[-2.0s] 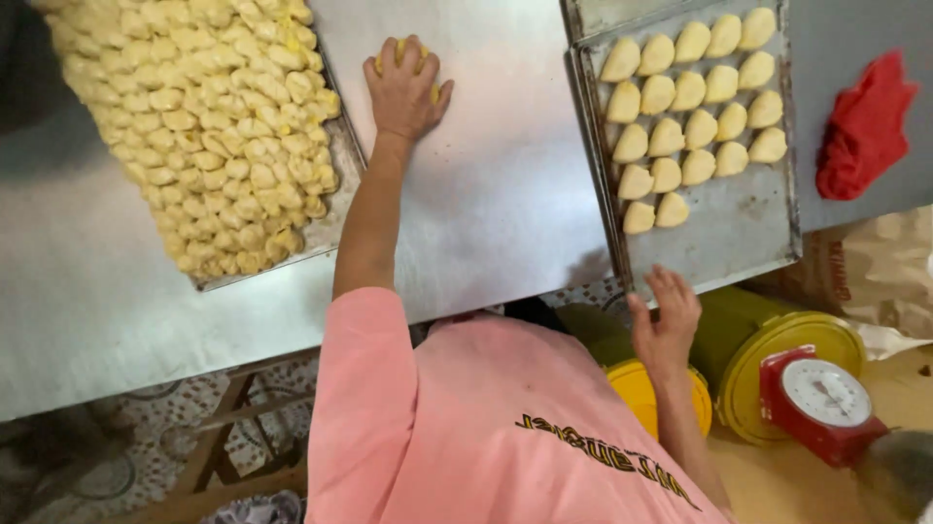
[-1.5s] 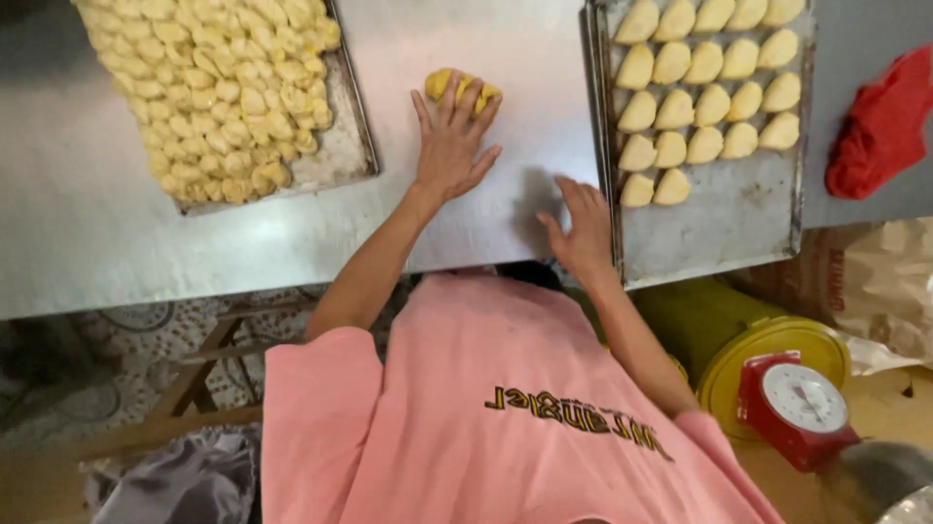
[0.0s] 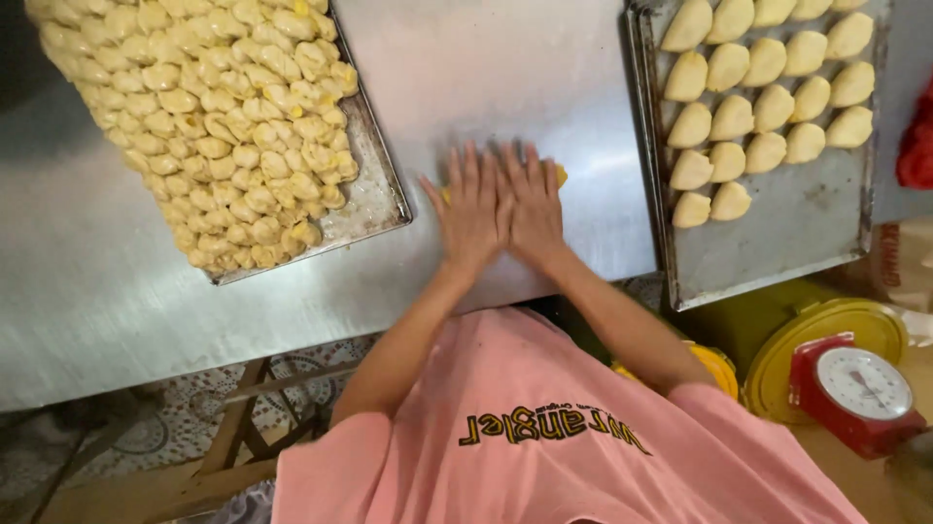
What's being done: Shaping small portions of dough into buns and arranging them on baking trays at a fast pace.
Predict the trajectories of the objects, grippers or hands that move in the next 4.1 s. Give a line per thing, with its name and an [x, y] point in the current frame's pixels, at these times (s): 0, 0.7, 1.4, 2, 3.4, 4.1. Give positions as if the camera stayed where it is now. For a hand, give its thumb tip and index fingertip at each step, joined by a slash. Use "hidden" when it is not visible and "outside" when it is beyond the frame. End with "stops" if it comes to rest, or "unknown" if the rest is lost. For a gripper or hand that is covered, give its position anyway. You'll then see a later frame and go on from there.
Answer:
yellow filling dough log: [503, 183] [507, 232] [357, 284] stops
pale dough bun: hidden hidden hidden hidden [504, 317] [484, 266]
yellow filling chunk: hidden hidden hidden [530, 241] [549, 307] [529, 277]
left hand: [509, 187]/[490, 145] [508, 261]/[506, 212] [411, 281]/[402, 261] [291, 194]/[297, 178] [507, 321]/[504, 311] [479, 269]/[484, 264]
right hand: [501, 191]/[494, 150] [547, 239]/[547, 191] [406, 275]/[401, 249] [522, 238]/[523, 234] [503, 319]/[514, 311] [522, 292]/[525, 263]

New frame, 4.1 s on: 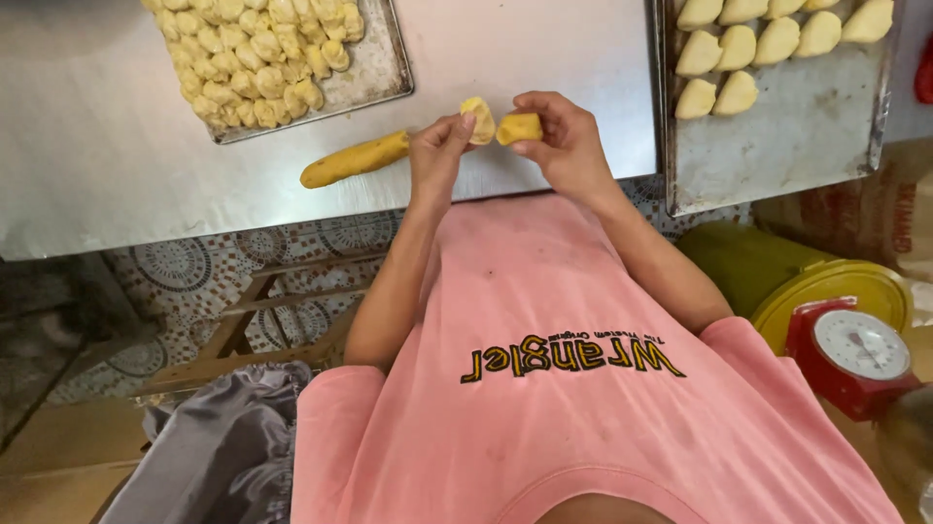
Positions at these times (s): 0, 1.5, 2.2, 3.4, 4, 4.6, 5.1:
pale dough bun: [477, 121] [513, 118] [544, 109] [534, 106] [532, 115] [536, 117] [609, 142]
left hand: [472, 120]/[478, 123] [533, 129]/[511, 63] [559, 89]/[574, 86] [519, 147]/[476, 84] [372, 186]/[336, 141] [555, 190]/[558, 121] [410, 169]/[383, 126]
right hand: [512, 146]/[516, 111] [525, 118]/[535, 97] [548, 129]/[566, 93] [509, 98]/[520, 60] [502, 60]/[512, 24] [570, 138]/[569, 115] [604, 158]/[620, 134]

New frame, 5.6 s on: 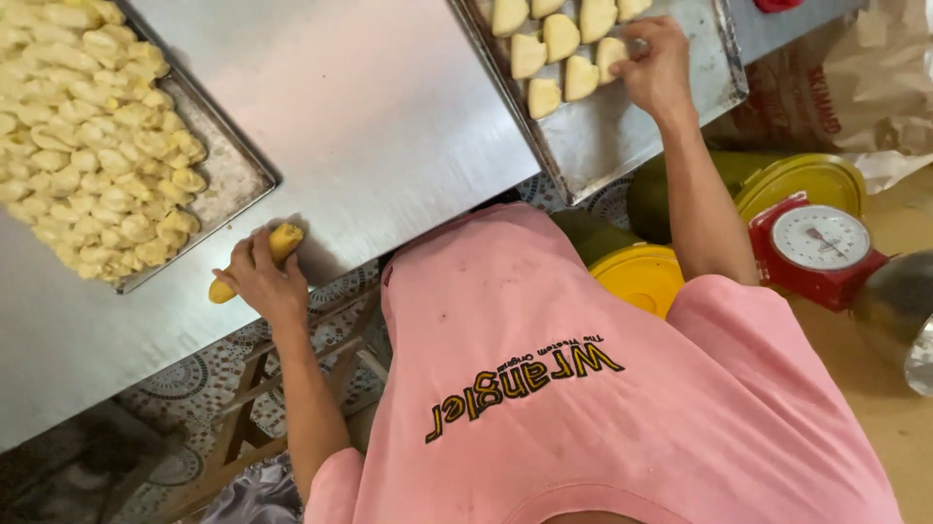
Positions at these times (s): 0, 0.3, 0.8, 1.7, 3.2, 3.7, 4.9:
pale dough bun: hidden hidden hidden hidden [346, 228] [331, 209] [339, 215]
yellow filling chunk: hidden hidden hidden [346, 235] [389, 220] [365, 198] [351, 221]
left hand: [289, 256]/[264, 229] [285, 247]/[266, 226] [281, 251]/[256, 240] [199, 191]/[190, 174] [339, 215]/[349, 224] [322, 209]/[330, 198] [332, 225]/[314, 198]
right hand: [609, 66]/[619, 40] [549, 118]/[586, 58] [275, 249]/[264, 231] [330, 219]/[348, 225] [357, 229]/[359, 226] [373, 215]/[354, 178] [341, 224]/[334, 193]

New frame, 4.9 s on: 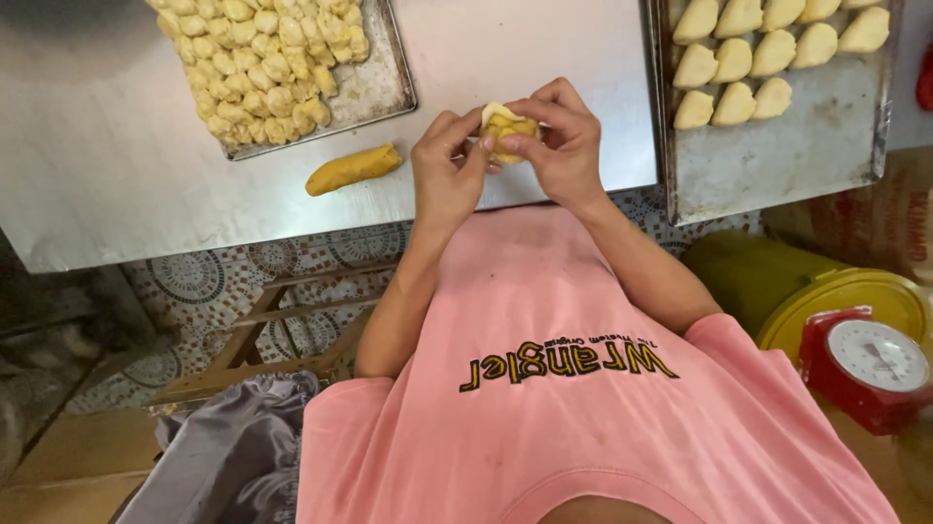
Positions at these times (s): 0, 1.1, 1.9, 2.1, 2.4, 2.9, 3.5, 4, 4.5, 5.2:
yellow filling dough log: [354, 169] [354, 169] [354, 169] [354, 169] [354, 169] [354, 169] [351, 167] [452, 157] [458, 162] [339, 174]
pale dough bun: [503, 128] hidden hidden hidden [514, 130] [537, 133] [547, 162] [796, 102] [812, 91] [812, 91]
left hand: [493, 135]/[487, 104] [573, 122]/[582, 91] [499, 176]/[459, 113] [423, 190]/[376, 133] [379, 206]/[326, 158] [537, 193]/[537, 129] [385, 182]/[359, 141] [498, 132]/[461, 90] [491, 170]/[485, 134] [362, 170]/[350, 140]
right hand: [500, 137]/[509, 105] [558, 151]/[561, 128] [491, 101]/[508, 58] [458, 104]/[482, 49] [463, 80]/[487, 36] [533, 174]/[535, 148] [553, 177]/[560, 150] [796, 105]/[817, 88] [542, 146]/[549, 111] [457, 134]/[456, 120]

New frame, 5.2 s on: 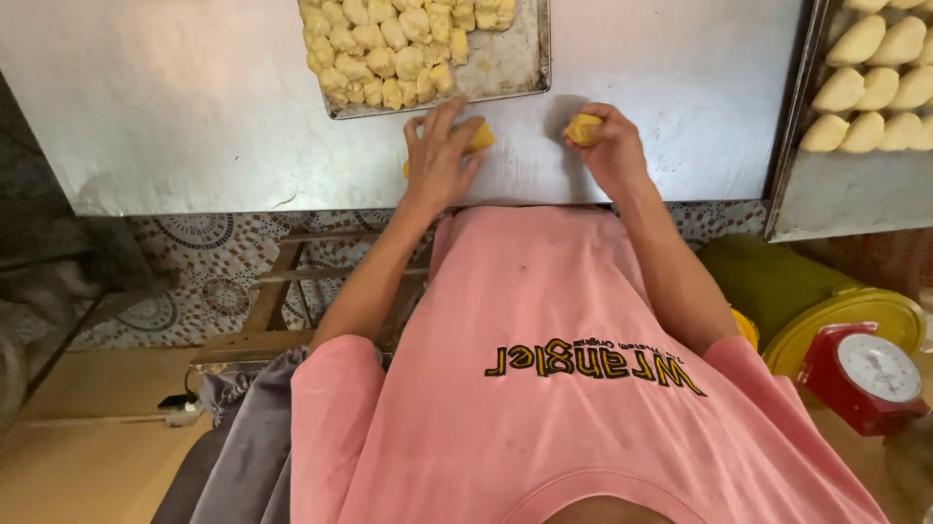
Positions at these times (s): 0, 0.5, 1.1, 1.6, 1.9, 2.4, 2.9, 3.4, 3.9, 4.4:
pale dough bun: hidden [545, 112] [653, 139] [695, 151] [744, 147] [760, 164] [712, 143] [683, 130] [666, 152] [660, 147]
yellow filling chunk: [583, 130] [617, 148] [709, 138] [681, 161] [726, 151] [732, 157] hidden hidden hidden hidden
left hand: [480, 152]/[478, 119] [543, 113]/[539, 97] [645, 129]/[640, 133] [688, 153]/[684, 141] [700, 160]/[709, 108] [786, 147]/[789, 131] [721, 133]/[716, 106] [695, 180]/[670, 118] [505, 193]/[463, 143] [465, 179]/[461, 151]
right hand: [586, 127]/[583, 111] [588, 147]/[598, 129] [693, 155]/[714, 118] [684, 157]/[693, 136] [730, 150]/[748, 125] [751, 169]/[759, 155] [730, 175]/[733, 133] [665, 165]/[679, 115] [620, 99]/[655, 57] [654, 171]/[661, 154]

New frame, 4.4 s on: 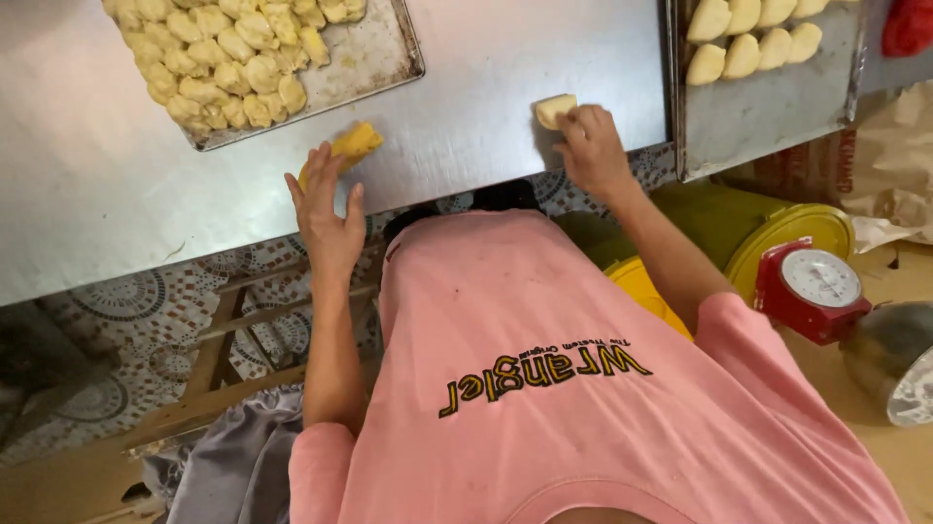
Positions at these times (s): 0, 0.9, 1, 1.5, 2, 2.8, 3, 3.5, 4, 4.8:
yellow filling dough log: [340, 154] [500, 121] [491, 79] [503, 111] [404, 144] [335, 147] stops
pale dough bun: [555, 111] [729, 99] [816, 70] [844, 32] stops
pale dough piece: hidden hidden hidden hidden hidden hidden hidden [520, 73] [606, 93] [560, 119]
yellow filling chunk: hidden hidden hidden hidden hidden hidden [544, 117] [645, 53] [654, 80] [616, 110]
left hand: [359, 185]/[346, 156] [561, 106]/[533, 55] [548, 31]/outside [554, 111]/[544, 84] [455, 153]/[437, 120] [265, 36]/[275, 15] [264, 33]/[279, 29] [517, 71]/[509, 54] [627, 100]/[614, 97] [562, 137]/[561, 97]
right hand: [557, 136]/[559, 118] [712, 110]/[726, 80] [800, 83]/[826, 51] [824, 26]/[836, 5] [436, 138]/[430, 116] [550, 83]/[557, 129] [566, 84]/[556, 109] [608, 42]/[638, 66] [614, 92]/[615, 75] [570, 127]/[576, 123]

